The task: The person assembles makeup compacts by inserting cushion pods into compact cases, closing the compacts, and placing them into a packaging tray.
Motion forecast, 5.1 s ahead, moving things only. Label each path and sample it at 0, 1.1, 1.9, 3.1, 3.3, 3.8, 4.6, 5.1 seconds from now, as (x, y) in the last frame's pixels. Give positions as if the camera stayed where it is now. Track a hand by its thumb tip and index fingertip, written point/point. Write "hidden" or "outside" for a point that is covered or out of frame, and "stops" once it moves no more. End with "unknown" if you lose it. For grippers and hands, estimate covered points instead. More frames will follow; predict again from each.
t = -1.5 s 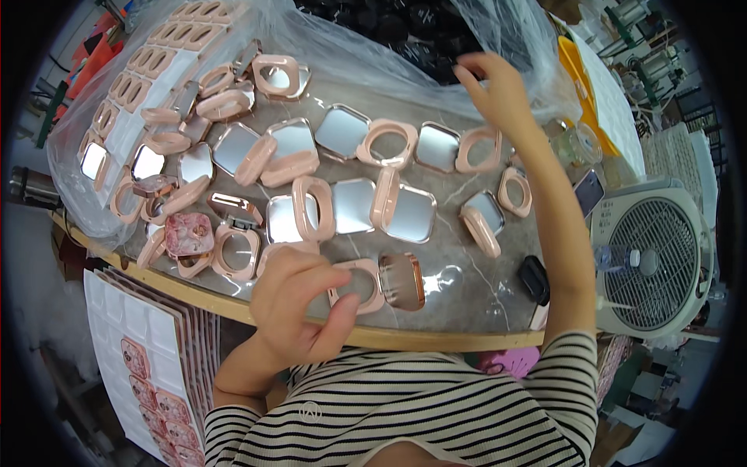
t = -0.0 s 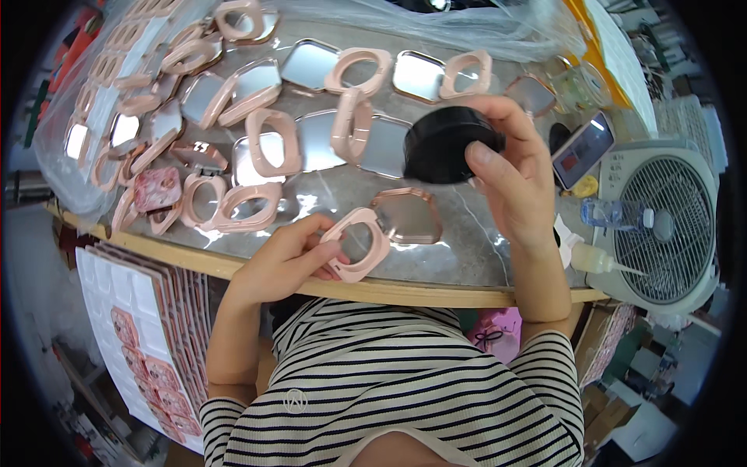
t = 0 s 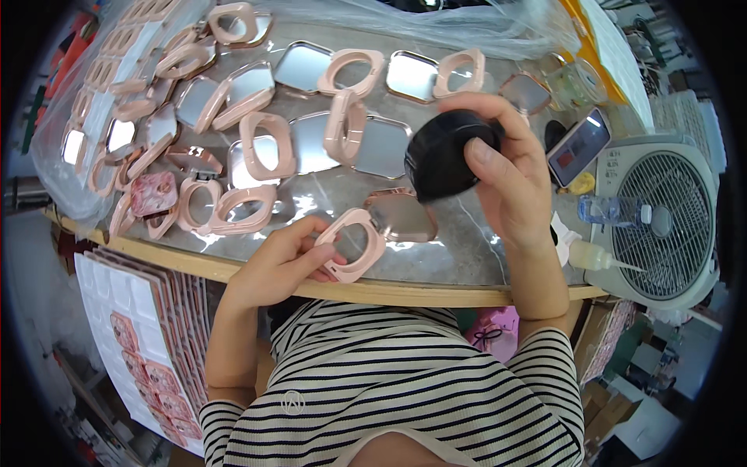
pink compact case with unicorn lid: (375, 232) (388, 116) (390, 123) (335, 160) (358, 132) (389, 145) (402, 134) (380, 147)
black round cushion pod: (449, 154) (389, 156) (386, 159) (373, 158) (371, 157) (378, 177) hidden hidden
left hand: (335, 249)/(339, 241) (363, 185)/(348, 132) (350, 170)/(345, 129) (331, 186)/(313, 153) (352, 171)/(331, 139) (364, 160)/(350, 141) (357, 169)/(339, 163) (345, 177)/(320, 134)
right hand: (467, 147)/(454, 103) (408, 124)/(399, 110) (402, 138)/(412, 105) (385, 177)/(399, 141) (390, 169)/(399, 127) (393, 158)/(393, 132) (392, 169)/(398, 130) (383, 170)/(397, 130)

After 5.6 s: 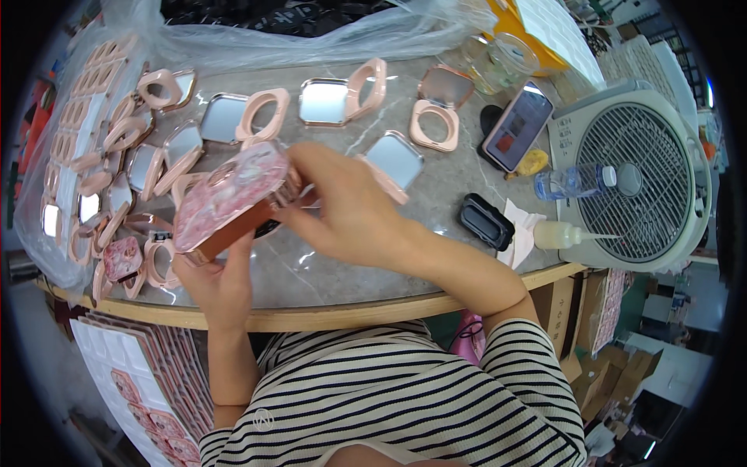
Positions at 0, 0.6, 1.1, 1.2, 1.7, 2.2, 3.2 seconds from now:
pink compact case with unicorn lid: (236, 201) (225, 213) (211, 166) (219, 154) (235, 138) (237, 133) hidden
black round cushion pod: (264, 225) (248, 213) (232, 173) (240, 164) (259, 151) (261, 147) hidden
left hand: (246, 231)/(211, 202) (234, 230)/(208, 202) (241, 189)/(215, 154) (245, 180)/(222, 145) (251, 154)/(222, 121) (251, 147)/(225, 116) unknown

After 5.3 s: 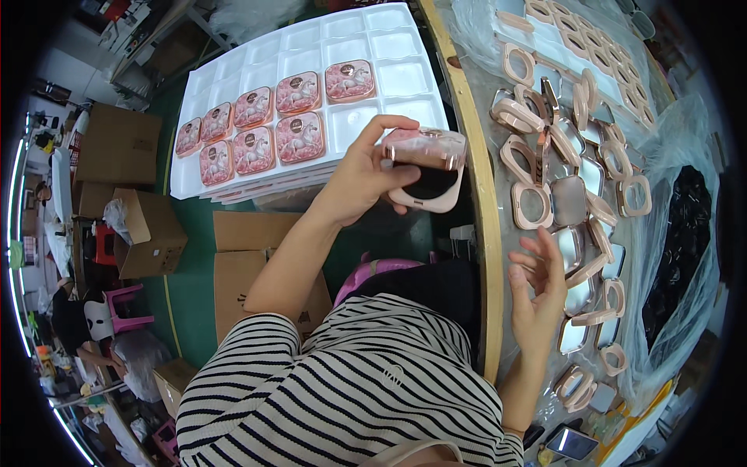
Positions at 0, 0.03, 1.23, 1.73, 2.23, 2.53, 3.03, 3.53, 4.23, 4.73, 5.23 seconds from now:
pink compact case with unicorn lid: (425, 167) (426, 164) (507, 174) (632, 272) (625, 266) (633, 296) (623, 291) (614, 307) (602, 288) (592, 268) (456, 159)
black round cushion pod: (428, 182) (429, 185) hidden hidden hidden (583, 285) hidden hidden hidden hidden hidden
left hand: (421, 178)/(408, 119) (419, 174)/(407, 118) (482, 166)/(485, 129) (578, 285)/(599, 190) (570, 284)/(589, 186) (563, 313)/(601, 225) (576, 270)/(585, 241) (562, 278)/(576, 256) (553, 270)/(570, 240) (567, 262)/(566, 232) (443, 166)/(443, 129)
right hand: (517, 267)/(546, 230) (515, 269)/(540, 233) (541, 293)/(561, 263) (579, 283)/(610, 255) (574, 282)/(596, 255) (607, 283)/(621, 270) (580, 284)/(598, 264) (567, 297)/(590, 278) (565, 285)/(587, 262) (560, 280)/(578, 253) (608, 328)/(627, 300)

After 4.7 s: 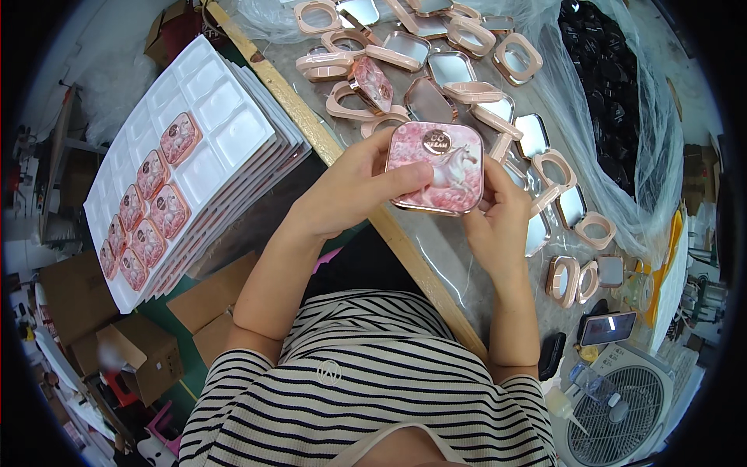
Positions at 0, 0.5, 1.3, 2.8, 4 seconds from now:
pink compact case with unicorn lid: (435, 168) (269, 149) (198, 172) (206, 170) (206, 170)
pink compact case with unicorn lid: (455, 164) (455, 164) (455, 164) (475, 170) (494, 162)
black round cushion pod: hidden hidden hidden (479, 217) (478, 198)
left hand: (432, 173)/(429, 140) (258, 165)/(254, 129) (197, 168)/(170, 159) (430, 199)/(442, 174) (443, 195)/(459, 167)
right hand: (460, 191)/(463, 152) (551, 211)/(558, 168) (591, 122)/(602, 114) (504, 193)/(499, 167) (469, 224)/(494, 157)

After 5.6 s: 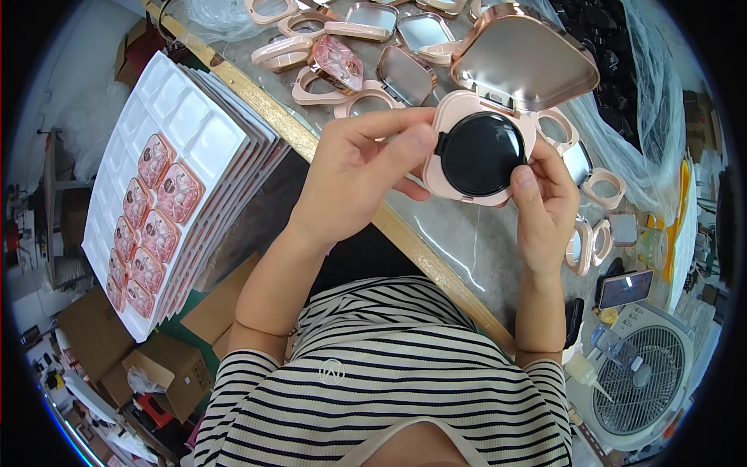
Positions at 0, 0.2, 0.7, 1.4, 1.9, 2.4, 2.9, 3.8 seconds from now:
pink compact case with unicorn lid: (497, 114) (491, 115) (495, 119) (484, 153) (482, 172) (429, 137) (282, 158) (208, 143)
black round cushion pod: (481, 154) (475, 160) (479, 163) (466, 176) (455, 195) (415, 161) (299, 171) hidden
left hand: (430, 133)/(445, 118) (434, 132)/(444, 124) (443, 144)/(453, 129) (448, 175)/(434, 148) (455, 183)/(443, 158) (403, 176)/(372, 166) (203, 171)/(261, 137) (209, 163)/(174, 138)
right hand: (512, 169)/(512, 133) (509, 177)/(508, 142) (515, 169)/(508, 161) (485, 178)/(499, 149) (475, 183)/(484, 161) (428, 170)/(441, 152) (329, 167)/(326, 136) (353, 216)/(336, 176)

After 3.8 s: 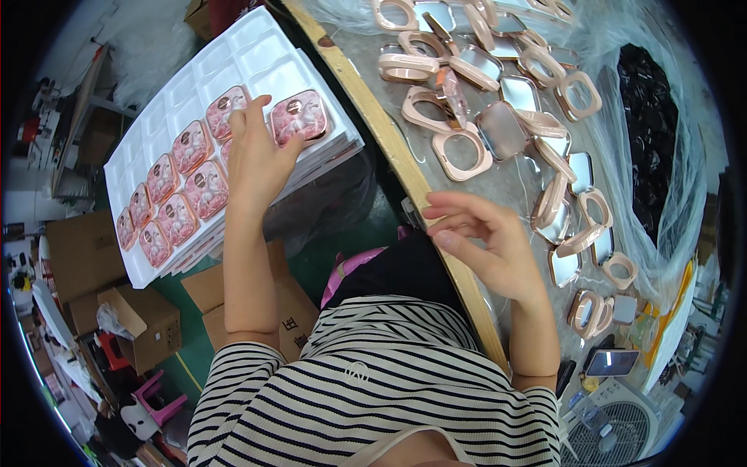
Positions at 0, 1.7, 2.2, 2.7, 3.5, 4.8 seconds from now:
pink compact case with unicorn lid: (552, 210) (552, 210) (552, 210) (552, 210) (546, 197) (598, 229)
black round cushion pod: hidden hidden hidden hidden (618, 260) (587, 256)
right hand: (439, 240)/(432, 200) (657, 215)/(657, 217) (634, 220)/(643, 226) (634, 218)/(640, 219) (640, 241)/(635, 227) (562, 280)/(607, 236)

